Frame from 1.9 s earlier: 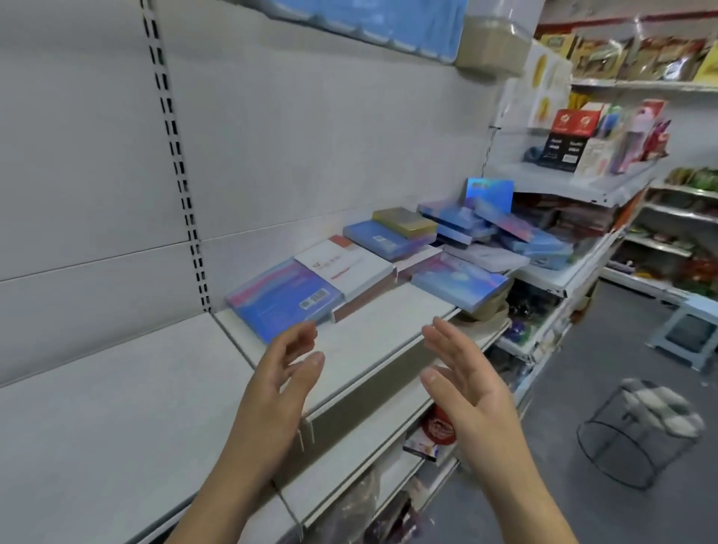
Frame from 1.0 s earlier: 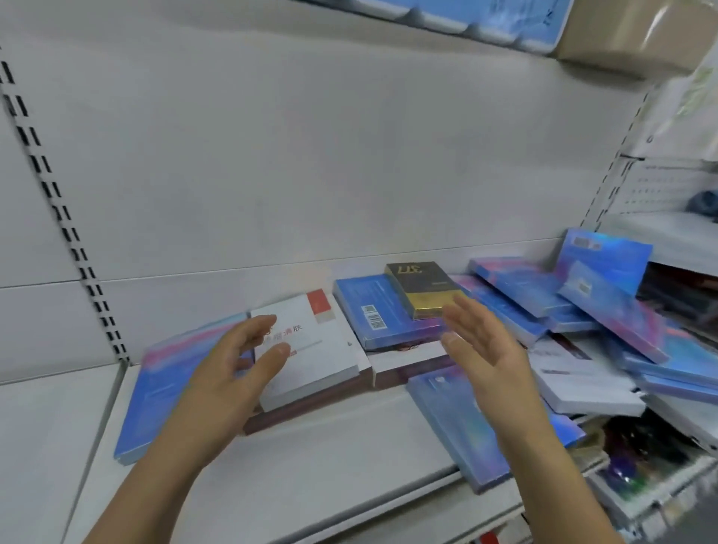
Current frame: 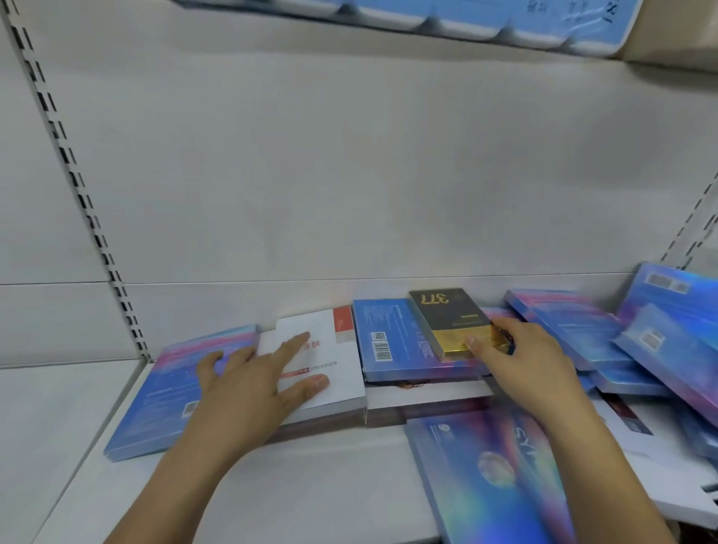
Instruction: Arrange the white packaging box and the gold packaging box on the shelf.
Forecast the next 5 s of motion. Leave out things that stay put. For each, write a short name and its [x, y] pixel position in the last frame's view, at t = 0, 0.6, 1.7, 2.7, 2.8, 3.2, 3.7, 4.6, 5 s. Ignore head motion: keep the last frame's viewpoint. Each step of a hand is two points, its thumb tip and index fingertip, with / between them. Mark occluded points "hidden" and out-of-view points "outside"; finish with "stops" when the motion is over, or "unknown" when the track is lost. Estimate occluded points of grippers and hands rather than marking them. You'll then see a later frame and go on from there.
white box with red corner: [320, 365] [302, 350] [205, 363] hidden hidden hidden hidden outside outside
gold and black 377 box: [452, 322] [428, 312] [367, 331] hidden hidden outside outside outside outside
left hand: [323, 367]/[304, 332] [305, 361]/[292, 327] [176, 388]/[181, 360] unknown
right hand: [468, 335]/[476, 332] [462, 317]/[494, 257] [387, 339]/[387, 299] unknown

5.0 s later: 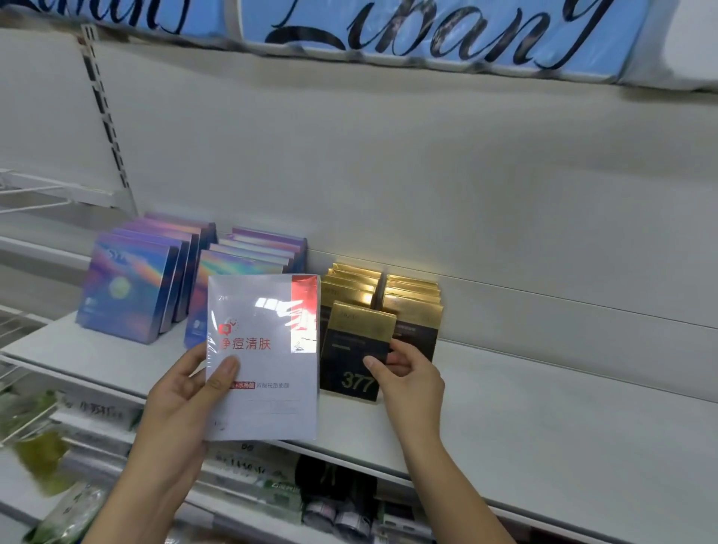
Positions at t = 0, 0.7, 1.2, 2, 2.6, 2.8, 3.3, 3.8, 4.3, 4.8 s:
white box with red corner: [263, 357] [255, 366] [282, 366] [514, 363] [502, 331] [499, 331] [497, 328] [487, 325] [488, 321] [484, 318]
gold and black 377 box: [357, 351] [341, 334] [347, 334] stops
left hand: [235, 367]/[238, 342] [210, 370]/[212, 349] [239, 369]/[241, 348] [544, 371]/[519, 345] [516, 302]/[504, 283] [506, 303]/[495, 285] [506, 300]/[492, 287] [502, 296]/[486, 286] [516, 287]/[479, 259] [690, 477]/[658, 411]
right hand: [371, 356]/[391, 335] [345, 334]/[373, 317] [381, 331]/[384, 319] [582, 394]/[583, 365] [555, 368]/[553, 354] [542, 365]/[544, 350] [537, 366]/[543, 344] [526, 368]/[527, 344] [556, 355]/[572, 330] outside

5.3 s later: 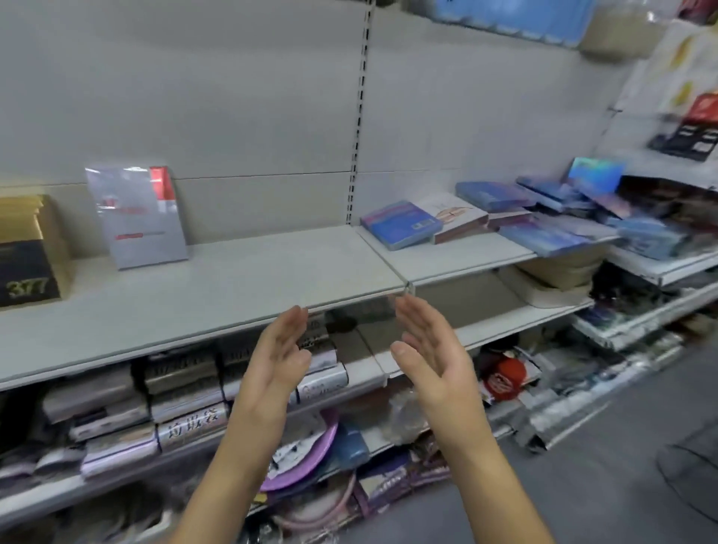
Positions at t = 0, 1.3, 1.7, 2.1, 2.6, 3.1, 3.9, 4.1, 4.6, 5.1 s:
blue holographic SYRINX box: [401, 223] [401, 223] [401, 223] [398, 228] [416, 214] [381, 211] [338, 231] [322, 249] [217, 291] [55, 325]
white box with rose-gold bottle picture: [452, 215] [452, 215] [452, 215] [447, 219] [447, 218] [443, 197] [432, 204] [422, 208] [350, 220] [256, 232]
left hand: [309, 351]/[305, 308] [480, 205]/[473, 193] [445, 190]/[427, 188] [439, 216]/[413, 204] [436, 188]/[418, 162] [380, 198]/[371, 174] [343, 225]/[342, 217] [331, 238]/[333, 227] [219, 282]/[203, 266] outside
right hand: [395, 342]/[402, 297] [524, 211]/[523, 195] [487, 190]/[481, 180] [484, 211]/[493, 233] [482, 203]/[472, 218] [475, 195]/[476, 183] [461, 200]/[460, 186] [453, 198]/[445, 187] [381, 213]/[373, 193] [282, 228]/[277, 206]

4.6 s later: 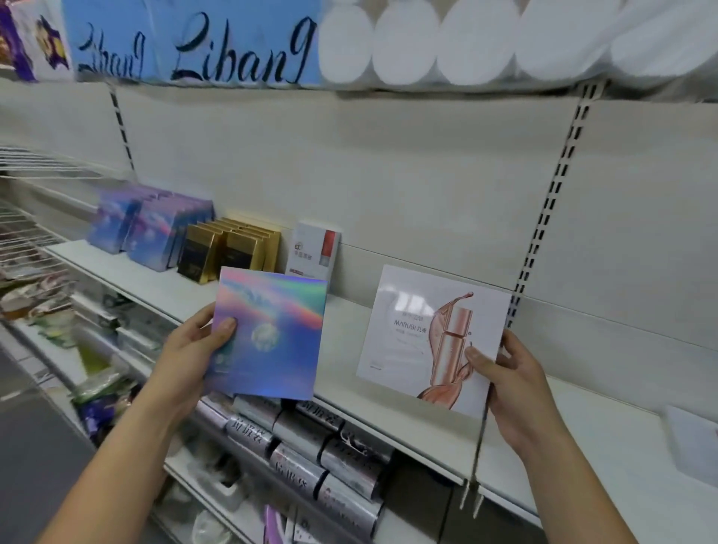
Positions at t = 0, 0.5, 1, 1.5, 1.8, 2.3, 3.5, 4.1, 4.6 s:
blue holographic SYRINX box: [267, 333] [194, 299] [200, 256] [198, 243] [200, 234] [214, 236] [423, 308] [464, 322] [464, 314]
white box with rose-gold bottle picture: [434, 340] [332, 302] [343, 278] [368, 286] [367, 283] stops
left hand: [234, 323]/[239, 306] [163, 286]/[171, 276] [173, 243]/[181, 235] [169, 229]/[182, 223] [170, 221]/[184, 216] [186, 223]/[195, 214] [395, 292]/[401, 278] [437, 307]/[438, 299] [438, 299]/[438, 295]
right hand: [467, 352]/[473, 322] [347, 310]/[360, 289] [349, 274]/[375, 270] [385, 295]/[400, 279] [385, 292]/[404, 276] [383, 279]/[415, 267] [485, 326]/[494, 310] [490, 341]/[493, 324] [486, 330]/[496, 317]

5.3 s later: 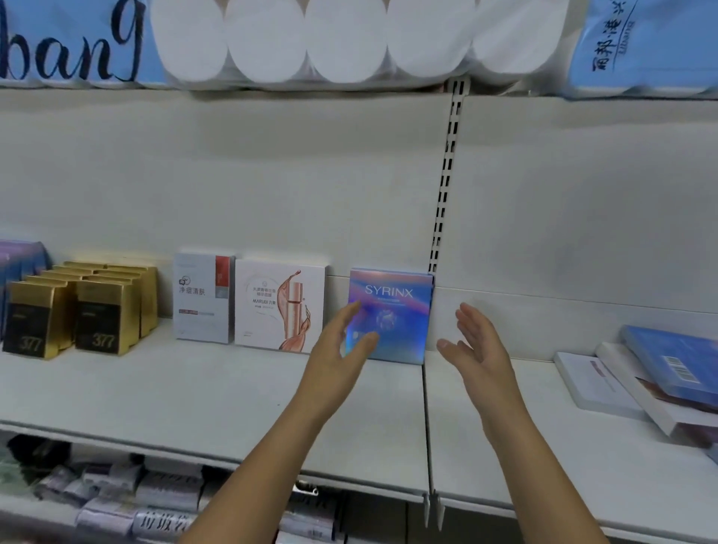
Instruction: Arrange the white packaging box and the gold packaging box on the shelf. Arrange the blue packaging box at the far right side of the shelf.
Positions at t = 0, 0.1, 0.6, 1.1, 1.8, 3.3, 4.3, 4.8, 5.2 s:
blue holographic SYRINX box: [676, 363] [676, 363] [676, 363] [676, 363] [676, 363] [603, 333] [123, 499] outside outside
blue holographic SYRINX box: outside outside outside outside outside outside [406, 428] [82, 453] outside
left hand: [375, 331]/[360, 300] [373, 350]/[357, 314] [376, 468]/[372, 385] outside/[595, 499] outside [622, 322]/[621, 324] outside/[38, 533] outside outside
right hand: [440, 339]/[460, 304] [441, 351]/[461, 310] [494, 473]/[519, 408] outside outside outside [460, 447]/[447, 413] [50, 470]/[67, 434] outside

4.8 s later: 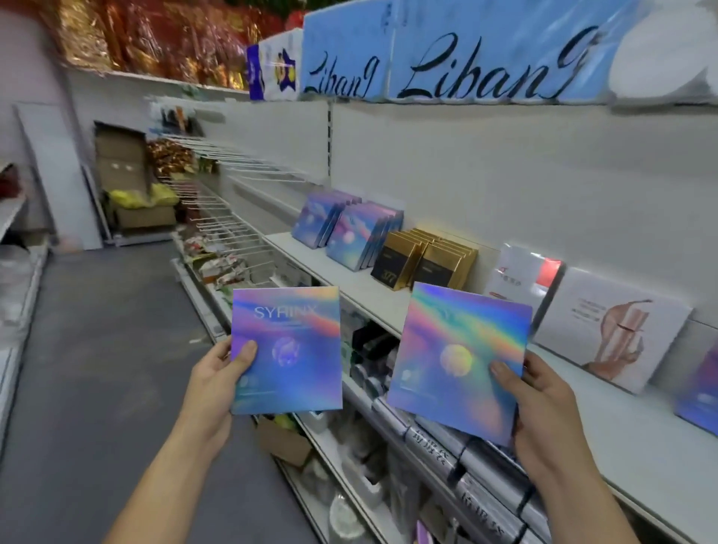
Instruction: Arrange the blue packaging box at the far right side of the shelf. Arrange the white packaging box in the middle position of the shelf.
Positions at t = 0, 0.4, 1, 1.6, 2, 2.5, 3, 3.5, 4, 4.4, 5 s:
blue holographic SYRINX box: [287, 350] [256, 274] [276, 231] [295, 222] [298, 216] [305, 222] [304, 222] [298, 216] [278, 198] hidden hidden
blue holographic SYRINX box: [460, 361] [366, 280] [345, 254] [345, 244] [351, 250] [351, 248] [349, 245] [337, 235] [336, 234] [336, 234] hidden
left hand: [256, 345]/[259, 337] [234, 266]/[237, 263] [263, 219]/[268, 222] [286, 216]/[287, 213] [290, 208]/[296, 205] [299, 214]/[301, 209] [298, 214]/[300, 208] [292, 209]/[291, 201] [283, 216]/[303, 207] [304, 255]/[335, 245] [466, 442]/[528, 437]
right hand: [490, 363]/[490, 345] [377, 271]/[384, 263] [348, 249]/[352, 241] [347, 236]/[354, 230] [351, 240]/[367, 238] [354, 241]/[366, 238] [352, 238]/[366, 237] [344, 228]/[358, 224] [307, 228]/[319, 211] [319, 284]/[339, 264] outside

